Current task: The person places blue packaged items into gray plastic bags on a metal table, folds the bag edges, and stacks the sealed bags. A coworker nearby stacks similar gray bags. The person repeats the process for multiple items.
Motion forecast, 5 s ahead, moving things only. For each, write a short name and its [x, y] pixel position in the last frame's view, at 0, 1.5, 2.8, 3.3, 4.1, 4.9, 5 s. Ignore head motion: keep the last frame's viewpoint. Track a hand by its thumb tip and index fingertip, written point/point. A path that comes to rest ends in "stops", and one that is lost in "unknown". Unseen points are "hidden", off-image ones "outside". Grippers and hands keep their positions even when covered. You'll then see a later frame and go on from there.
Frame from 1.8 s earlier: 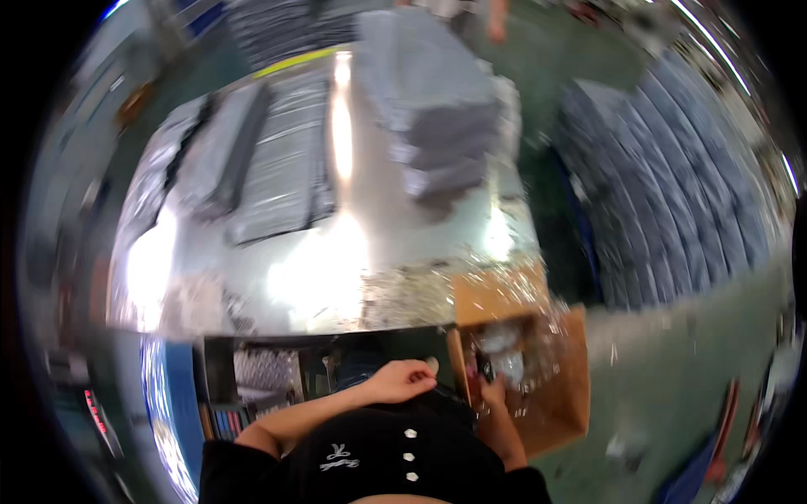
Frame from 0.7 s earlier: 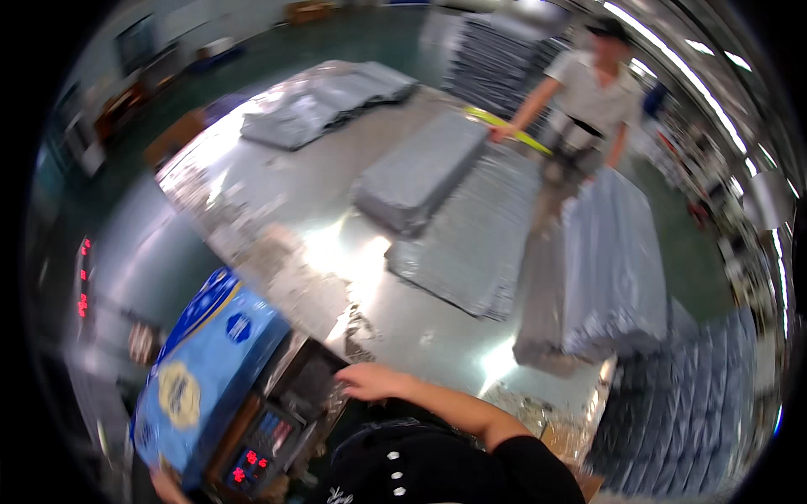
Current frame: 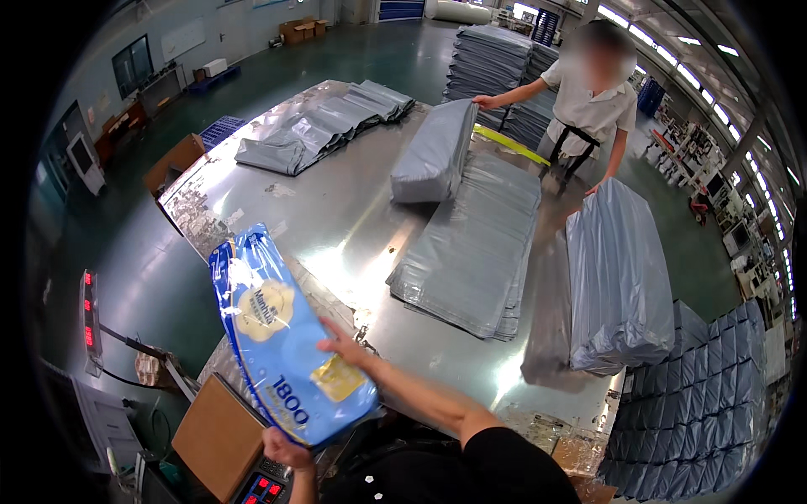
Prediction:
blue tissue pack: [290, 338] [486, 372] [485, 324] [473, 420] hidden hidden hidden
gray plastic mailer bag: [469, 246] [481, 233] [473, 221] [485, 308] [490, 283] [475, 288] [484, 289]
left hand: [274, 429]/[286, 436] [448, 260]/[445, 254] [446, 255]/[444, 255] [432, 386]/[431, 384] [419, 374]/[414, 377] [392, 380]/[394, 378] [392, 368]/[396, 358]
right hand: [315, 346]/[315, 320] [536, 374]/[512, 367] [514, 263]/[512, 263] [522, 400]/[522, 395] [459, 353]/[457, 351] [561, 466]/[558, 470] [588, 489]/[590, 495]

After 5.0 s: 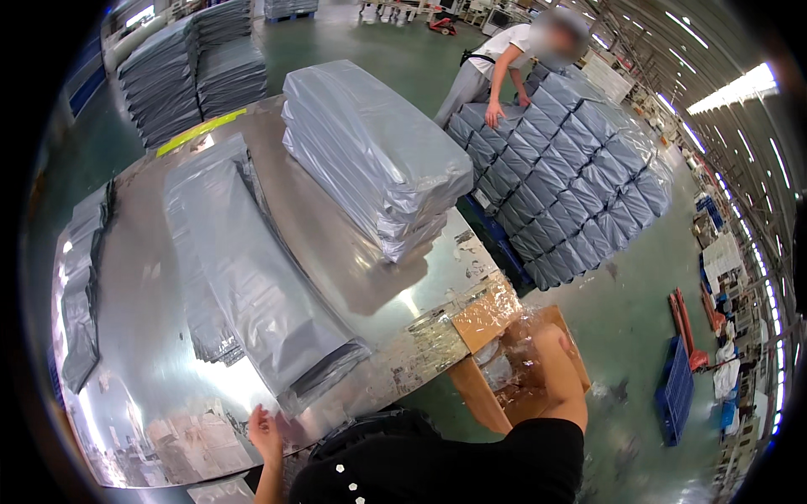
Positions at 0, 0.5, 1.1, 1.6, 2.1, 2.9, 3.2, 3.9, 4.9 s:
gray plastic mailer bag: [258, 283] [253, 276] [248, 272] [228, 257] [346, 140] [383, 111] [377, 99] stops
left hand: [272, 418]/[265, 408] [273, 396]/[277, 393] [245, 374]/[250, 374] [230, 331]/[235, 321] [308, 250]/[280, 229] [267, 282]/[233, 265] [247, 346]/[221, 330] [279, 369]/[271, 345] [286, 443]/[263, 429]
right hand: [528, 337]/[537, 338] [373, 335]/[361, 332] [335, 294]/[335, 294] [281, 287]/[285, 271] [461, 179]/[446, 144] [378, 219]/[403, 231] [471, 172]/[462, 174] [353, 331]/[360, 329] [352, 319]/[359, 321]

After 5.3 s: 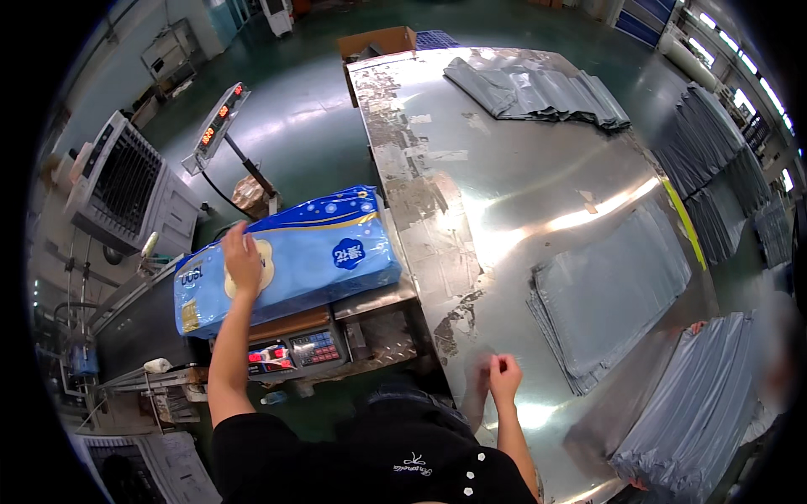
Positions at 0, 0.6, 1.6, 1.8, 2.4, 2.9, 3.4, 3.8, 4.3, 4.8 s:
blue tissue pack: [288, 262] [417, 277] [578, 474] [584, 462] [592, 388] [603, 331] [501, 401] hidden hidden hidden
gray plastic mailer bag: [612, 290] [612, 290] [614, 295] [610, 287] [627, 282] [641, 268] [576, 331] [601, 331] [593, 335] [586, 329]
left hand: [251, 233]/[245, 223] [366, 252]/[361, 242] [569, 309]/[581, 303] [558, 294]/[567, 292] [597, 271]/[605, 272] [612, 261]/[617, 253] [484, 346]/[495, 349] [504, 353]/[503, 350] [479, 368]/[472, 369] [469, 347]/[472, 351]
right hand: [494, 358]/[496, 361] [375, 333]/[399, 320] outside/[592, 501] [578, 499]/[591, 483] [602, 405]/[585, 394] [640, 321]/[641, 320] [516, 434]/[519, 427] [550, 433]/[546, 434] [529, 375]/[535, 370] [513, 429]/[519, 425]

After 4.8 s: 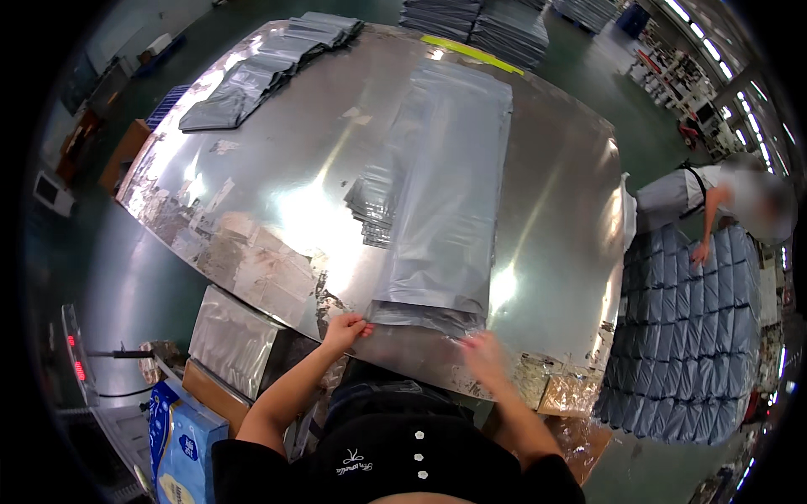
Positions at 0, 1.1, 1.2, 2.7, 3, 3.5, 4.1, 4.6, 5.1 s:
gray plastic mailer bag: [444, 214] [451, 209] [450, 210] [451, 200] [458, 193] [589, 220] stops
blue tissue pack: [185, 447] [185, 447] [185, 447] [185, 447] [185, 447] [185, 447] [190, 356] [509, 225] [491, 282]
gray plastic mailer bag: hidden hidden hidden hidden hidden [381, 161] [381, 161] [381, 161] [445, 120]
left hand: [364, 321]/[370, 321] [409, 291]/[416, 284] [410, 290]/[417, 283] [389, 255]/[391, 253] [409, 233]/[420, 232] [323, 257]/[321, 232] [214, 313]/[205, 328] [453, 242]/[447, 241] [404, 188]/[404, 184]
right hand: [462, 348]/[464, 340] [437, 331]/[439, 321] [437, 332]/[439, 323] [492, 270]/[487, 267] [509, 255]/[502, 252] [589, 262]/[601, 258] [286, 382]/[285, 362] [531, 282]/[586, 222] [537, 312]/[531, 285]

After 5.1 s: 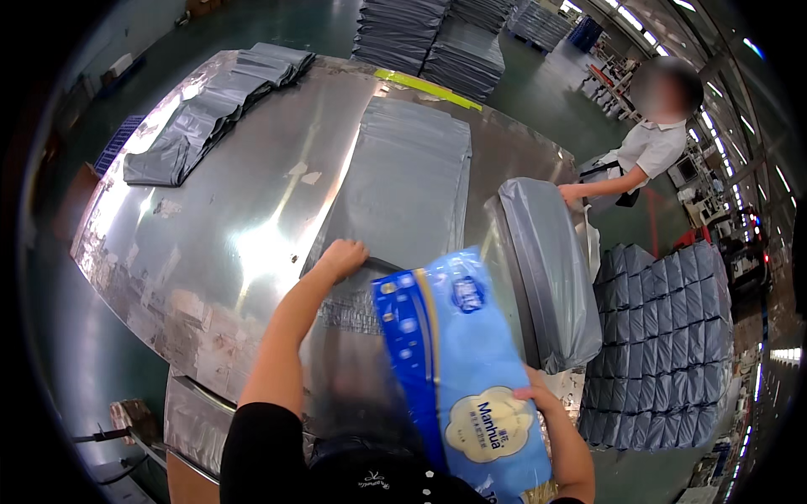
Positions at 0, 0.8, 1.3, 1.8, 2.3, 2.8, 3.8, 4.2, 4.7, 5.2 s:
blue tissue pack: [464, 384] [421, 302] [408, 300] [391, 381] hidden hidden hidden hidden hidden hidden
gray plastic mailer bag: [403, 189] [426, 154] [419, 160] [415, 240] [399, 326] [426, 312] [420, 306] [416, 312] [417, 305] [413, 300]
left hand: [360, 259]/[359, 254] [377, 190]/[378, 184] [379, 193]/[377, 183] [335, 339]/[341, 335] [320, 447]/[324, 445] [352, 404]/[348, 409] [350, 401]/[356, 406] [351, 404]/[357, 409] [346, 400]/[351, 406] [319, 399]/[313, 397]
right hand: [510, 393]/[501, 361] [462, 291]/[446, 287] [456, 218]/[455, 215] [449, 338]/[450, 338] [431, 443]/[428, 438] [468, 406]/[474, 405] [362, 415]/[365, 411] [360, 413]/[362, 408] [357, 410]/[359, 407] [554, 461]/[556, 461]

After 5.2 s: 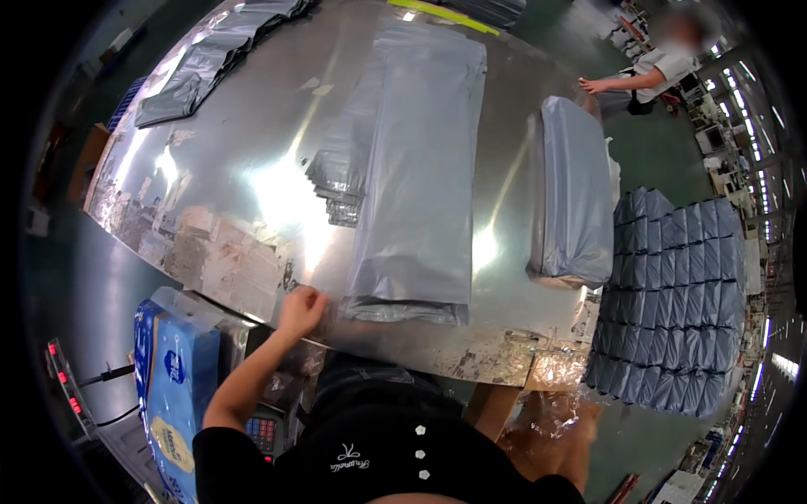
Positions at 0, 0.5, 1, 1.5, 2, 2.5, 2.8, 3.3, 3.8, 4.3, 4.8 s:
gray plastic mailer bag: [419, 189] [422, 171] [431, 172] [433, 173] [429, 173] [424, 157] [535, 162] [588, 184] [595, 189] stops
blue tissue pack: [174, 384] [174, 384] [174, 384] [174, 384] [174, 384] [174, 384] [174, 384] [174, 384] [178, 406] [272, 237] [518, 307]
left hand: [320, 300]/[316, 299] [399, 284]/[412, 276] [372, 306]/[381, 289] [367, 281]/[362, 282] [357, 273]/[356, 273] [375, 222]/[373, 218] [515, 242]/[486, 220] [430, 256]/[420, 228] [149, 391]/[153, 409] [228, 210]/[210, 225] [367, 143]/[344, 126]
right hand: [563, 396]/[565, 396] [413, 304]/[412, 293] [455, 310]/[453, 303] [454, 321]/[473, 282] [496, 287]/[499, 283] [477, 227]/[467, 223] [599, 262]/[592, 251] [634, 255]/[640, 243] [301, 377]/[293, 369] [325, 267]/[347, 232] [523, 331]/[573, 288]

